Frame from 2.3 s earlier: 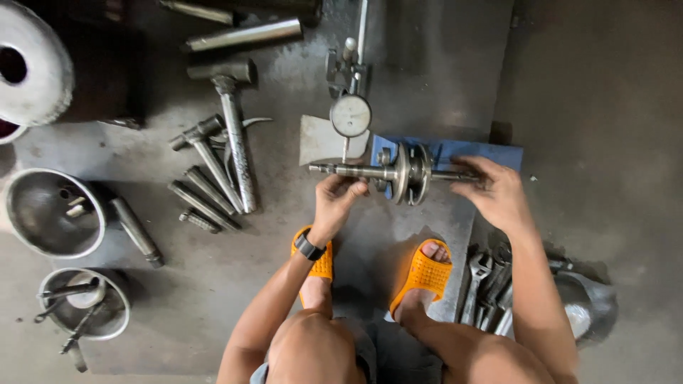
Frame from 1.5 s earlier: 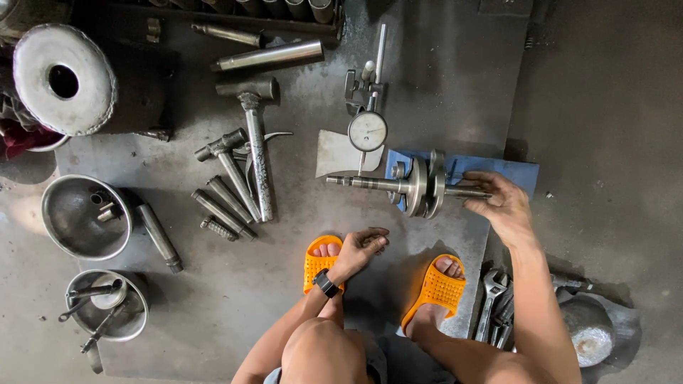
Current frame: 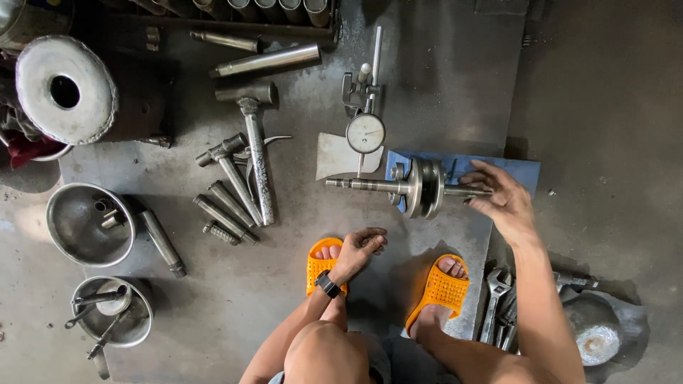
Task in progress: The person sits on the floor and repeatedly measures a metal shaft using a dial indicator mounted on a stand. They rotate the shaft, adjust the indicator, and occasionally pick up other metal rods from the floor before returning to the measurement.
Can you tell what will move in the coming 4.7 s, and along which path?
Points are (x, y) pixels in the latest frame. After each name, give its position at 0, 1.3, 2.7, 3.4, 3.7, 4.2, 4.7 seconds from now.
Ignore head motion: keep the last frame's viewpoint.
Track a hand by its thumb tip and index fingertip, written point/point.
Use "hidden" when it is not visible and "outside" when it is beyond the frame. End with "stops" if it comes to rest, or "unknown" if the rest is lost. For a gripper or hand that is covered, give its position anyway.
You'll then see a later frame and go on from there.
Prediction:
left hand: (384, 237)/(387, 231) (381, 234)/(384, 230) (358, 106)/(347, 66) (363, 106)/(346, 66) (362, 106)/(346, 66) (363, 106)/(347, 66) (355, 109)/(347, 66)
right hand: (466, 202)/(475, 163) (475, 188)/(466, 211) (492, 186)/(475, 176) (489, 184)/(471, 177) (488, 185)/(471, 179) (489, 186)/(470, 185) (478, 192)/(475, 191)

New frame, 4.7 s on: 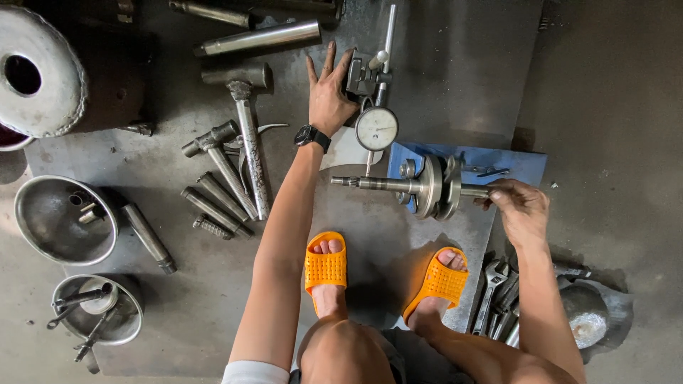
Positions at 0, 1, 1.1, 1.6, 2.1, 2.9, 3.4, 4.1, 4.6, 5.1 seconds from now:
steel crankshaft with connecting rod: (435, 187) (435, 188) (435, 188) (435, 188) (435, 188) (434, 188) (433, 188) (438, 198) (564, 282) (645, 332)
left hand: (359, 97)/(352, 49) (363, 96)/(352, 49) (362, 96)/(352, 48) (364, 94)/(351, 48) (365, 92)/(352, 49) (357, 97)/(350, 48) (357, 95)/(351, 49) (397, 194)/(395, 206) (536, 235)/(534, 252) (583, 292)/(590, 266)
right hand: (490, 192)/(487, 190) (493, 189)/(480, 200) (486, 194)/(484, 191) (494, 200)/(488, 174) (503, 187)/(485, 203) (484, 196)/(485, 189) (485, 198)/(486, 186) (483, 202)/(487, 201) (535, 258)/(535, 220) (652, 347)/(655, 350)

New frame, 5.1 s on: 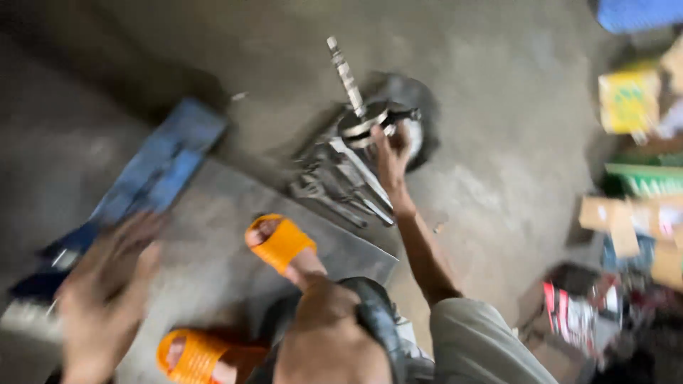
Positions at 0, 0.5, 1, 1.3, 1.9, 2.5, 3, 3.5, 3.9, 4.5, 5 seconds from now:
steel crankshaft with connecting rod: (365, 123) (418, 120) (254, 207) (25, 353) (53, 297) (80, 272) (88, 267) (81, 270) (86, 270) (77, 276) (89, 268)
left hand: (155, 250)/(151, 217) (143, 246)/(142, 229) (158, 280)/(146, 254) outside (31, 345)/(48, 343) (57, 338)/(58, 327) (160, 313)/(162, 300) (153, 314)/(156, 301) stops
right hand: (377, 127)/(385, 123) (411, 127)/(416, 119) (272, 238)/(257, 168) (106, 292)/(65, 291) (88, 262)/(67, 256) (87, 231)/(106, 229) (100, 228)/(117, 233) (87, 221)/(120, 237) (109, 234)/(114, 230) (93, 230)/(116, 245) (107, 234)/(102, 221)

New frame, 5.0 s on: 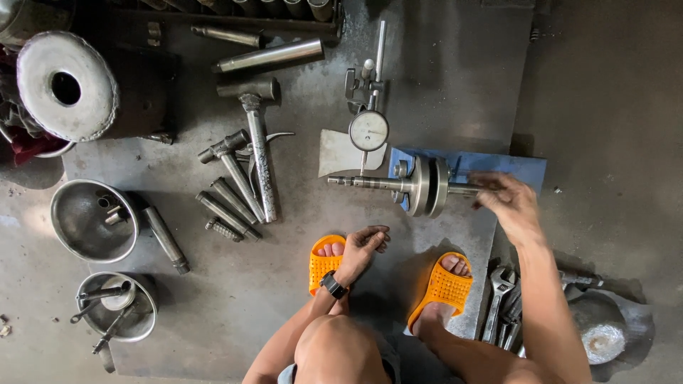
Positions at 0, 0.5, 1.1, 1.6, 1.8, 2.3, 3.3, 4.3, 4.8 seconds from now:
steel crankshaft with connecting rod: (426, 187) (426, 186) (457, 252) (535, 271) (612, 295) outside (448, 216) (428, 187) (425, 185)
left hand: (383, 233)/(388, 229) (384, 208)/(385, 193) (397, 202)/(432, 202) (574, 269)/(559, 253) (532, 295)/(541, 279) (497, 263)/(495, 250) (403, 219)/(402, 221) (386, 187)/(385, 185) (386, 236)/(388, 228)
right hand: (471, 193)/(473, 182) (469, 194)/(476, 187) (503, 248)/(485, 253) (511, 279)/(540, 250) (591, 295)/(619, 306) outside (485, 222)/(492, 215) (461, 194)/(466, 179) (473, 185)/(469, 196)

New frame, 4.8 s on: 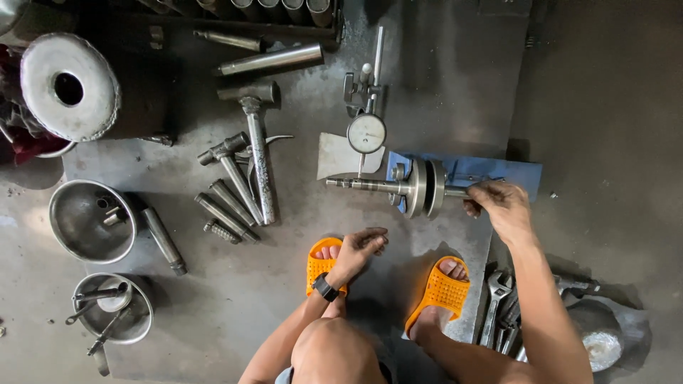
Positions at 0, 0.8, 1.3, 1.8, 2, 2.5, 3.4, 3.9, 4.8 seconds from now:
right hand: (469, 188)/(465, 199) (474, 189)/(464, 203) (463, 198)/(467, 192) (455, 203)/(468, 187) (472, 195)/(470, 189) (461, 207)/(473, 186) (473, 187)/(464, 175) (469, 185)/(462, 210) (477, 183)/(465, 208)

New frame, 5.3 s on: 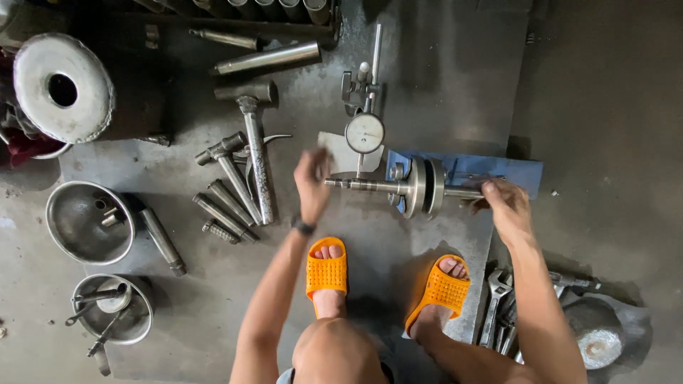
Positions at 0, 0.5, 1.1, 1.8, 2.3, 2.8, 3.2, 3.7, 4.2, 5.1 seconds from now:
steel crankshaft with connecting rod: (423, 188) (425, 190) (425, 192) (423, 190) (424, 192) (426, 190) (423, 190) (436, 229) (473, 274) outside
left hand: (329, 158)/(329, 154) (353, 105)/(348, 65) (357, 107)/(347, 66) (355, 106)/(347, 67) (356, 109)/(345, 67) (340, 148)/(333, 128) (378, 200)/(373, 197) (368, 204)/(397, 201) (423, 219)/(449, 227) (522, 253)/(541, 227)
right hand: (486, 183)/(476, 189) (474, 200)/(473, 179) (484, 195)/(477, 188) (482, 193)/(471, 202) (468, 205)/(470, 189) (484, 192)/(469, 184) (472, 198)/(471, 188) (480, 257)/(487, 238) (526, 273)/(530, 259) outside

